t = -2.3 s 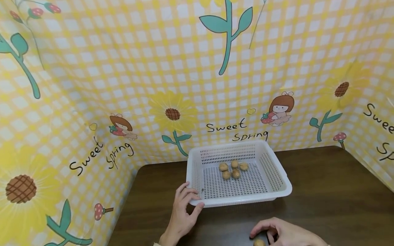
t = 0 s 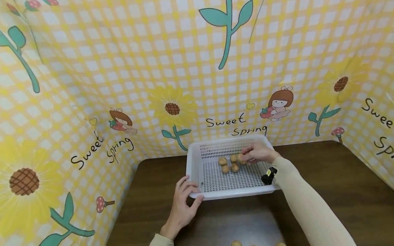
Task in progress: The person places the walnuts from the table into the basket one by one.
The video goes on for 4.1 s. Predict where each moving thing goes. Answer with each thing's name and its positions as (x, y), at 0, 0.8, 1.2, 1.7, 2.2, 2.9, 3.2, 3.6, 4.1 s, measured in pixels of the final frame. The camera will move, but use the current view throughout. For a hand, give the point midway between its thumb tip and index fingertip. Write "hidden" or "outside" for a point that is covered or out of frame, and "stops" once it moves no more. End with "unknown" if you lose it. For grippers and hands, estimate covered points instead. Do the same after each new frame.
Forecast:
light brown walnut: (236, 244) (236, 244) (236, 244) (236, 244) (236, 244) (236, 243) (236, 243) (234, 237) (230, 180)
right hand: (233, 157) (235, 164) (236, 156) (234, 186) (233, 241) (229, 242) (230, 244) (228, 235) (223, 178)

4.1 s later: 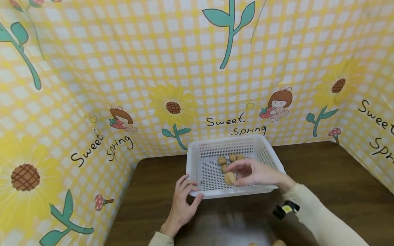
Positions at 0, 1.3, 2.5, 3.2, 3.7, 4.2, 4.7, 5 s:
light brown walnut: (230, 178) (227, 170) stops
light brown walnut: (253, 245) (253, 245) (253, 245) hidden hidden (253, 242) (245, 173) (237, 154)
right hand: (223, 177) (221, 170) (229, 166) (242, 235) (242, 240) (245, 243) (238, 173) (229, 151)

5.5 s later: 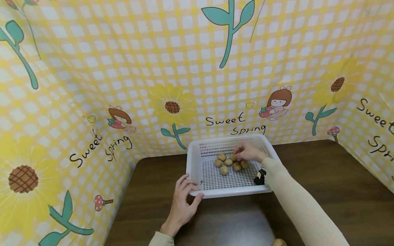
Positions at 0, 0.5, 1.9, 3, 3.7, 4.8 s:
light brown walnut: (280, 243) (280, 243) (280, 243) (276, 241) hidden (245, 152)
right hand: (227, 154) (228, 151) (257, 223) (268, 235) (263, 245) (241, 153)

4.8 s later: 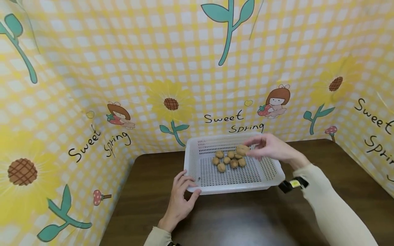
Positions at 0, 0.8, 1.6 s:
light brown walnut: (242, 150) (235, 154) (234, 157)
right hand: (238, 151) (228, 152) (230, 145)

